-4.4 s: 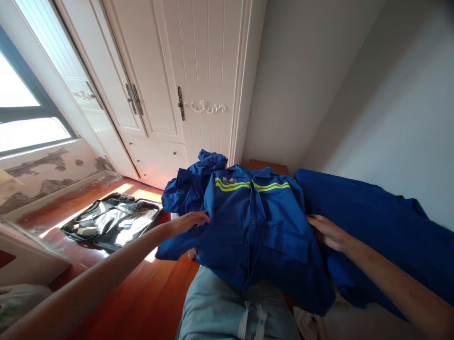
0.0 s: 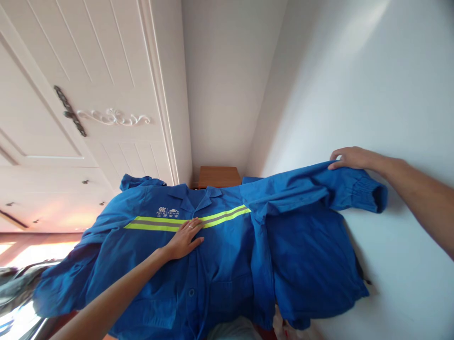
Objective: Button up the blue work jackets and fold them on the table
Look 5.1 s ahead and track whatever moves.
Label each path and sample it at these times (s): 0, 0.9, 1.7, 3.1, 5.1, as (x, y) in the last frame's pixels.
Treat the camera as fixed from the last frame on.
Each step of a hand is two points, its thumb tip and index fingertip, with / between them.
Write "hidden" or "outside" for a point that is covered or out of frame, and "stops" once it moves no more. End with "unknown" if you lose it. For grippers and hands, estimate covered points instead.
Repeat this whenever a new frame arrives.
blue work jacket with yellow reflective stripes: (198, 257) (196, 258) (197, 260) (195, 268) (191, 260)
left hand: (203, 238)/(206, 226) (198, 239)/(200, 230) (209, 281)/(199, 281) (200, 306)/(198, 289) (182, 320)/(179, 315)

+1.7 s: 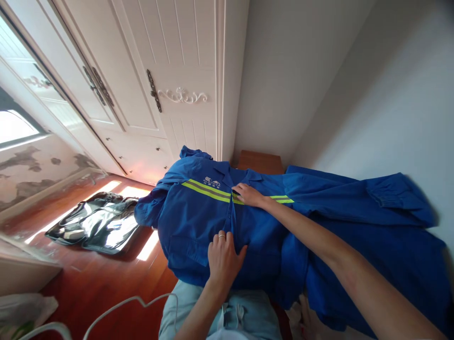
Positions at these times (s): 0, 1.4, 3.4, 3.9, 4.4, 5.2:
left hand: (240, 243)/(231, 240) (230, 258)/(230, 246) (214, 262)/(211, 259) unknown

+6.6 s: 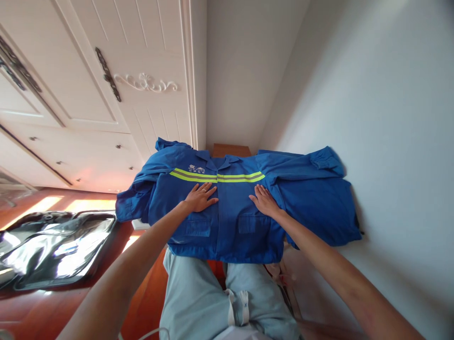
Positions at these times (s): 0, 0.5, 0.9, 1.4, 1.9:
left hand: (217, 198)/(216, 187) (227, 200)/(227, 189) (227, 198)/(226, 188) (196, 165)/(194, 158) (191, 151)/(186, 147)
right hand: (250, 195)/(256, 187) (243, 217)/(249, 199) (251, 219)/(256, 203) (258, 178)/(258, 164) (235, 160)/(239, 158)

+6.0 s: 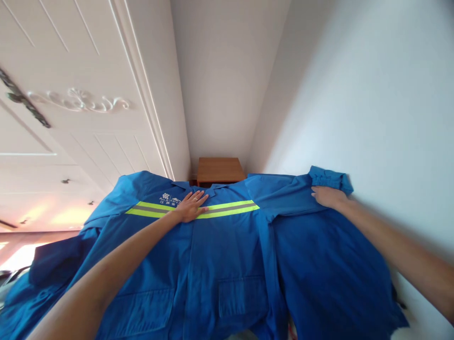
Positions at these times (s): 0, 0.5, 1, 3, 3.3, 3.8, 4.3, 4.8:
blue work jacket with yellow reflective stripes: (192, 247) (195, 246) (201, 243) hidden (208, 234) (205, 240) (199, 244) (197, 271)
left hand: (207, 208)/(208, 196) (246, 202)/(242, 191) (301, 227)/(295, 219) (288, 184)/(289, 171) (313, 208)/(313, 190) (319, 219)/(316, 204) (318, 231)/(308, 210) (264, 254)/(265, 239)
right hand: (311, 194)/(309, 192) (328, 173)/(323, 170) (340, 144)/(336, 146) unknown

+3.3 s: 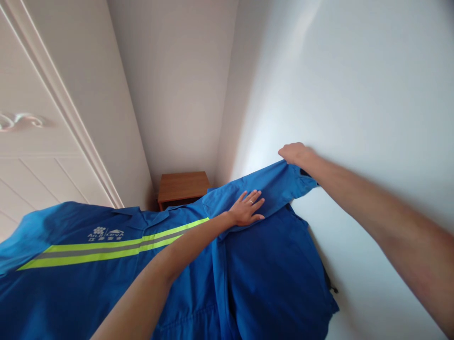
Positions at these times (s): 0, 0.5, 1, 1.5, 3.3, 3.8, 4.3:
blue work jacket with yellow reflective stripes: (133, 278) (133, 285) (131, 291) (116, 335) outside outside (133, 330)
left hand: (263, 218)/(263, 200) (268, 227)/(268, 212) (267, 240)/(260, 219) (203, 284)/(211, 263) unknown
right hand: (290, 160)/(284, 161) (256, 173)/(254, 172) (275, 204)/(271, 203) (237, 259)/(229, 246) outside outside outside

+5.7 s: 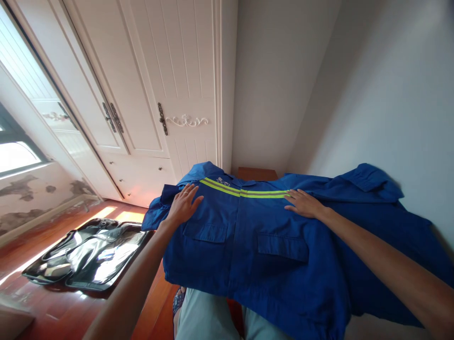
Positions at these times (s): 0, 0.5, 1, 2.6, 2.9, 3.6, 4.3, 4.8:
blue work jacket with yellow reflective stripes: (236, 225) (236, 225) (238, 215) (238, 225) stops
left hand: (201, 198)/(198, 188) (204, 198)/(203, 198) (217, 182)/(217, 176) (240, 232)/(234, 236) unknown
right hand: (284, 208)/(281, 198) (331, 193)/(336, 189) (358, 188)/(378, 171) (237, 280)/(231, 275) (249, 300)/(237, 277) (267, 215)/(260, 207) (259, 195)/(260, 189) (267, 181)/(271, 182)

